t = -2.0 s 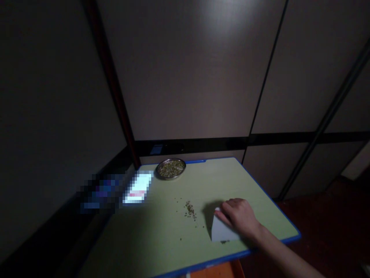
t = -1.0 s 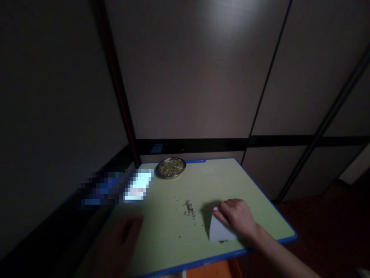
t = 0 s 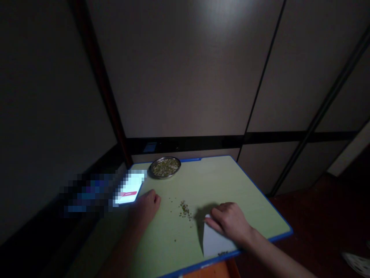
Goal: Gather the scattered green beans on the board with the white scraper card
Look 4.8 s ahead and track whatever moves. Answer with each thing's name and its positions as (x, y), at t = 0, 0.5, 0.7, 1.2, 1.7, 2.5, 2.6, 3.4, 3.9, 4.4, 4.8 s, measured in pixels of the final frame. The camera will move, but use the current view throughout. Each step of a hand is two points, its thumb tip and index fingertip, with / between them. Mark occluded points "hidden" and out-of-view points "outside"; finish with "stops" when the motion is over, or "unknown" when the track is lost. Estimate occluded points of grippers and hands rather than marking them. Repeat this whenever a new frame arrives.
white scraper card: (216, 240) (219, 242) (215, 244) (213, 246) (226, 214) (232, 224) (231, 223) (229, 222) (229, 220) (228, 221) (226, 215)
right hand: (208, 222)/(216, 221) (208, 221)/(216, 222) (207, 222)/(216, 222) (206, 223)/(216, 224) (223, 196)/(231, 202) (227, 208)/(235, 212) (226, 206)/(234, 211) (225, 204)/(233, 209) (226, 203)/(233, 209) (225, 203)/(233, 209) (229, 198)/(237, 205)

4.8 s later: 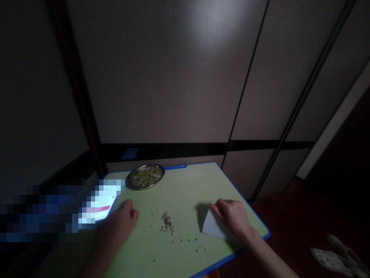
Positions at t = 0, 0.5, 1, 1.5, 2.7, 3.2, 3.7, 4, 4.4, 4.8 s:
white scraper card: (215, 224) (216, 227) (219, 220) (216, 220) (218, 225) (217, 225) (215, 228) (216, 232) (216, 238) (215, 244)
right hand: (218, 206)/(225, 212) (213, 208)/(221, 214) (215, 202)/(223, 208) (211, 204)/(219, 208) (214, 208)/(223, 213) (214, 206)/(221, 212) (211, 210)/(219, 215) (210, 214)/(218, 218) (212, 218)/(220, 222) (207, 224)/(216, 226)

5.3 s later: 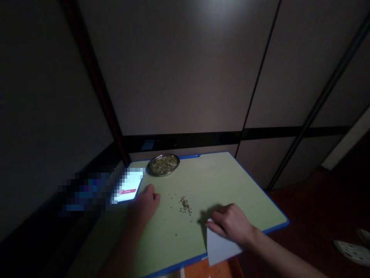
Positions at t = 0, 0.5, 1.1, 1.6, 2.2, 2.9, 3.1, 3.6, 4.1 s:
white scraper card: (221, 246) (188, 218) (188, 237) (174, 247) (193, 244) (172, 244) (173, 249) (184, 252) (193, 251)
right hand: (210, 224)/(219, 222) (183, 202)/(193, 204) (178, 225)/(190, 217) (161, 240)/(177, 228) (181, 237)/(195, 225) (163, 245)/(178, 231) (166, 253)/(183, 236) (183, 257)/(198, 243) (192, 255)/(206, 241)

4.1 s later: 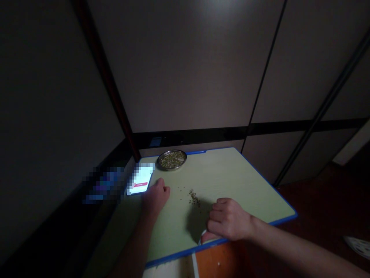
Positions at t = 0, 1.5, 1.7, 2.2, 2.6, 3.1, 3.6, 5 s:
white scraper card: (204, 238) (236, 207) (231, 210) (232, 212) (227, 218) (227, 227) (242, 201) (231, 201)
right hand: (203, 241)/(216, 229) (232, 196)/(241, 199) (227, 198)/(237, 201) (228, 201)/(238, 203) (221, 203)/(230, 205) (219, 212)/(228, 211) (241, 185)/(247, 191) (226, 184)/(231, 189)

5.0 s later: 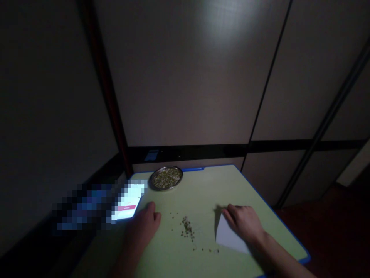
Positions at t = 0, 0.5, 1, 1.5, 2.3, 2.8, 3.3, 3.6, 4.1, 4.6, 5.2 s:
white scraper card: (232, 233) (235, 242) (234, 245) (253, 244) (230, 225) (229, 220) (219, 217) (221, 214) (217, 214) (230, 202) (223, 207)
right hand: (226, 211)/(231, 218) (227, 218)/(233, 225) (228, 218)/(235, 224) (254, 218)/(251, 217) (237, 208)/(235, 202) (236, 204)/(234, 197) (227, 201)/(225, 194) (228, 199)/(226, 192) (225, 200)/(223, 192) (237, 190)/(236, 183) (229, 194)/(229, 190)

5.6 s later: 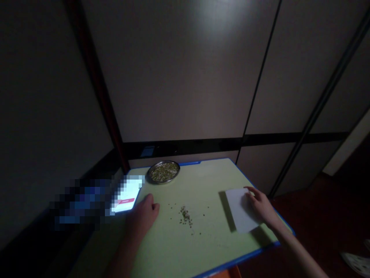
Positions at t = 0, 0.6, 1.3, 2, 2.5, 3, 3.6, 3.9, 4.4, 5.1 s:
white scraper card: (243, 209) (230, 224) (184, 226) (173, 226) (177, 237) (177, 223) (241, 223) (234, 227) (230, 222) (238, 222)
left hand: (154, 203)/(152, 206) (154, 204)/(152, 204) (153, 205)/(152, 206) (147, 201)/(144, 205) stops
right hand: (246, 193)/(243, 188) (234, 203)/(232, 198) (182, 215)/(191, 211) (165, 225)/(175, 211) (169, 236)/(179, 221) (166, 219)/(176, 207) (247, 205)/(242, 202) (240, 210)/(237, 207) (233, 212)/(233, 208) (243, 208)/(241, 207)

